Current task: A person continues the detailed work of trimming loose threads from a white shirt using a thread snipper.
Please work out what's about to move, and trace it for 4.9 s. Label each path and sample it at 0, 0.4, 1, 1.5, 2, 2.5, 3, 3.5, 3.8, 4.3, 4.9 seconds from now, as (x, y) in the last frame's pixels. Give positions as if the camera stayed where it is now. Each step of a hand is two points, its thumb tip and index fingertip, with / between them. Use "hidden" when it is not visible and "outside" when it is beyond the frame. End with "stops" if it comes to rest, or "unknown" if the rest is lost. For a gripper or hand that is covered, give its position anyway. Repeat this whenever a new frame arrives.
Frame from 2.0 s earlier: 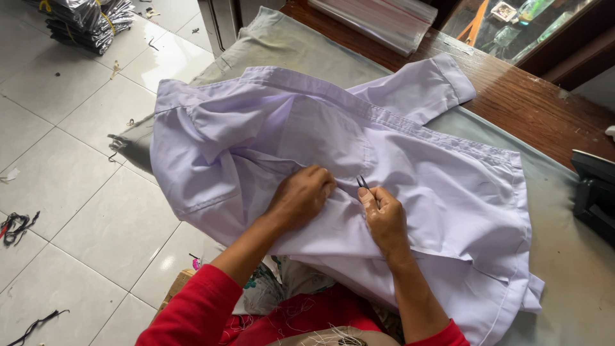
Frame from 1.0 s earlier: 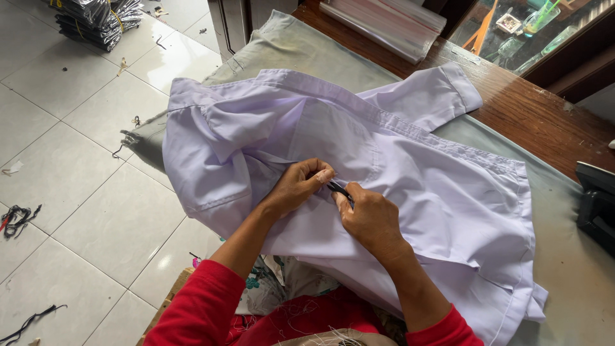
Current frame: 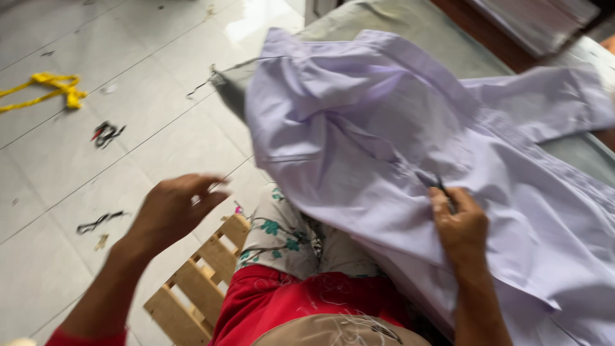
white shirt: (423, 159) (418, 157) (432, 160) (437, 149) (448, 164) (413, 154) (411, 167) (436, 164) (437, 166) (432, 159) (428, 158)
black thread snipper: (444, 192) (459, 175) (383, 193) (409, 172) (401, 124) (395, 71) (429, 129) (402, 174) (397, 153) (379, 141) (380, 139)
left hand: (227, 197)/(227, 191) (358, 143)/(380, 134) (368, 149)/(371, 134) (366, 136)/(362, 137) (364, 118)/(368, 106) (358, 156)/(347, 93) (343, 115)/(349, 97) (360, 131)/(368, 118) (362, 129)/(362, 127) (358, 132)/(361, 128) (360, 137)/(362, 132)
right hand: (433, 193)/(435, 193) (446, 175)/(437, 173) (382, 201)/(377, 175) (390, 176)/(397, 165) (382, 123)/(380, 116) (385, 70)/(385, 60) (416, 125)/(404, 134) (383, 171)/(386, 167) (397, 160)/(397, 145) (388, 149)/(383, 134) (386, 147)/(381, 134)

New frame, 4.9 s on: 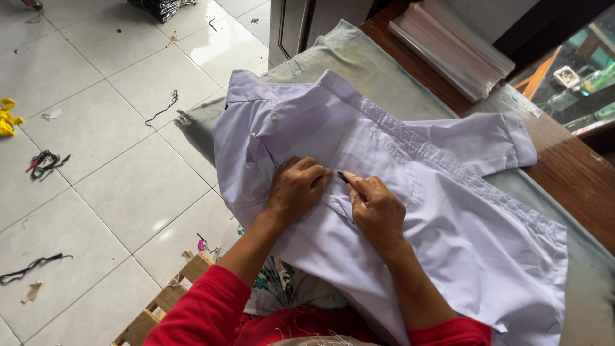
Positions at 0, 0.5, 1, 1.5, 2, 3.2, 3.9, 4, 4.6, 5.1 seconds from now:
white shirt: (389, 192) (391, 189) (390, 189) (392, 191) (393, 187) (395, 185) (389, 199) (390, 198) (381, 202) (374, 206)
black thread snipper: (345, 179) (349, 186) (342, 185) (344, 183) (345, 184) (361, 181) (366, 236) (349, 232) (374, 186) (369, 190)
left hand: (326, 176)/(328, 172) (331, 184)/(326, 184) (328, 177)/(322, 178) (319, 170)/(317, 171) (325, 174)/(321, 173) (326, 186)/(324, 184) (316, 162)/(316, 164) (314, 162)/(313, 164) (316, 198)/(318, 199) (307, 191)/(305, 193)
right hand: (351, 186)/(345, 174) (352, 192)/(349, 176) (349, 193)/(344, 177) (350, 191)/(343, 177) (351, 191)/(345, 176) (364, 189)/(360, 175) (338, 258)/(328, 220) (336, 247)/(332, 219) (358, 194)/(355, 192) (365, 198)/(359, 193)

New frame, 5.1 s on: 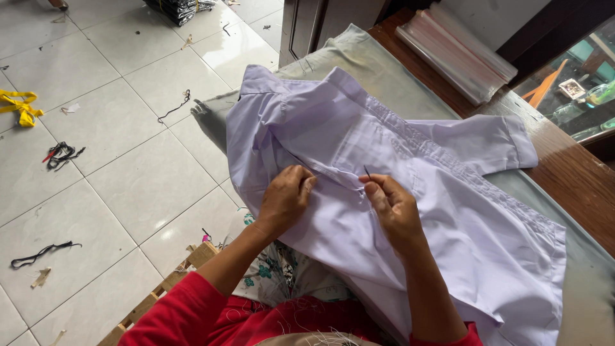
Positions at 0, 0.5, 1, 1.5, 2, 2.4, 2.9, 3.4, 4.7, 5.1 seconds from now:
white shirt: (375, 197) (390, 186) (390, 200) (407, 206) (404, 212) (400, 210) (390, 208) (392, 208) (395, 205) (400, 205)
black thread snipper: (370, 178) (380, 182) (446, 210) (426, 244) (420, 242) (417, 241) (391, 234) (416, 233) (399, 232) (429, 230)
left hand: (312, 180)/(309, 182) (310, 191)/(311, 191) (238, 239)/(230, 227) (383, 224)/(389, 209) (385, 224)/(387, 220) (381, 244)/(385, 219) (375, 248)/(375, 214) (375, 248)/(375, 213) (375, 248)/(374, 213) (385, 242)/(394, 218)
right hand: (366, 185)/(361, 181) (369, 185)/(360, 188) (430, 214)/(419, 202) (409, 246)/(412, 240) (405, 242)/(402, 241) (404, 243)/(400, 242) (391, 239)/(393, 231) (398, 233)/(397, 234) (390, 231)/(392, 229) (411, 228)/(410, 231)

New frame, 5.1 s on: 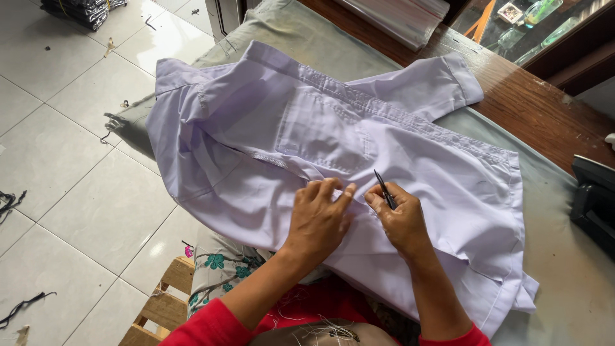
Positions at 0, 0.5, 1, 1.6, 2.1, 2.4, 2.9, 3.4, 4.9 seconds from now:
black thread snipper: (385, 191) (414, 207) (400, 219) (380, 203) (377, 200) (376, 215) (379, 212) (375, 211) (415, 227)
left hand: (347, 214)/(350, 188) (357, 205)/(356, 210) (345, 186)/(346, 185) (353, 213)/(354, 199) (353, 202)/(355, 197) (352, 196)/(352, 192) (343, 192)/(346, 190) (345, 189)/(343, 188) (293, 201)/(300, 170)
right hand: (368, 194)/(368, 197) (387, 215)/(388, 213) (377, 222)/(376, 225) (368, 206)/(368, 210) (375, 204)/(370, 210) (367, 218)/(372, 218) (371, 215)/(372, 217) (365, 213)/(367, 216) (402, 230)/(395, 213)

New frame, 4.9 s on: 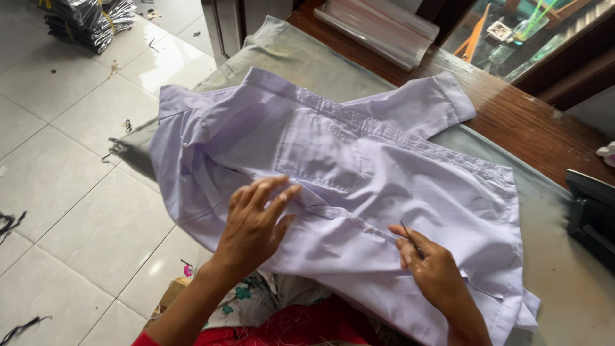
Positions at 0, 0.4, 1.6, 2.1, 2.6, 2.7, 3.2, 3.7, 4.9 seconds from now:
white shirt: (351, 197) (336, 186) (321, 179) (345, 182) (351, 184) (348, 185) (335, 182) (328, 182) (317, 196)
black thread snipper: (412, 242) (508, 253) (545, 302) (449, 277) (460, 273) (512, 304) (491, 310) (447, 255) (414, 254)
left hand: (292, 218)/(298, 187) (294, 181)/(290, 168) (190, 81)/(198, 76) (394, 263)/(406, 225) (388, 266)/(403, 227) (389, 266)/(404, 226) (390, 264)/(398, 225) (388, 264)/(396, 225) (275, 206)/(276, 200)
right hand: (400, 245)/(392, 228) (491, 251)/(477, 250) (523, 298)/(518, 286) (437, 283)/(435, 281) (451, 275)/(448, 278) (486, 295)/(501, 331) (471, 309)/(466, 333) (443, 260)/(445, 258) (400, 256)/(392, 246)

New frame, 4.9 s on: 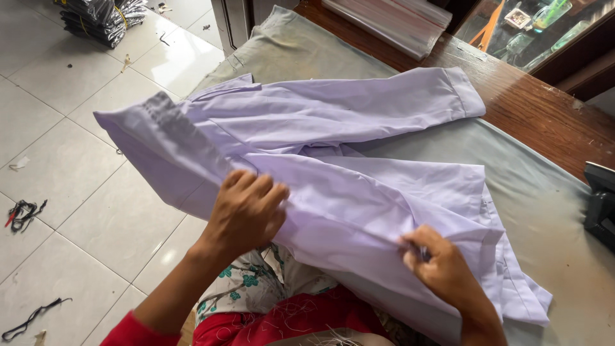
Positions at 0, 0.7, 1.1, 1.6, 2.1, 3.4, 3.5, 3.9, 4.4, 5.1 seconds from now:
white shirt: (322, 192) (319, 177) (336, 176) (338, 176) (344, 176) (336, 178) (341, 180) (335, 184) stops
black thread snipper: (421, 252) (457, 143) (433, 164) (373, 156) (371, 164) (365, 180) (370, 183) (382, 217) (373, 219) (372, 218)
left hand: (280, 202)/(280, 197) (271, 269)/(283, 262) (303, 243)/(316, 233) (286, 206)/(308, 193) (325, 198)/(323, 160) (323, 202)/(334, 197) (328, 206)/(337, 205) (318, 208)/(329, 214) stops
right hand: (407, 254)/(398, 244) (431, 147)/(436, 165) (409, 164)/(402, 154) (346, 166)/(352, 168) (353, 173)/(351, 174) (347, 184)/(344, 185) (354, 189)/(351, 195) (372, 220)/(373, 209) (365, 220)/(369, 208) (365, 220)/(369, 207)

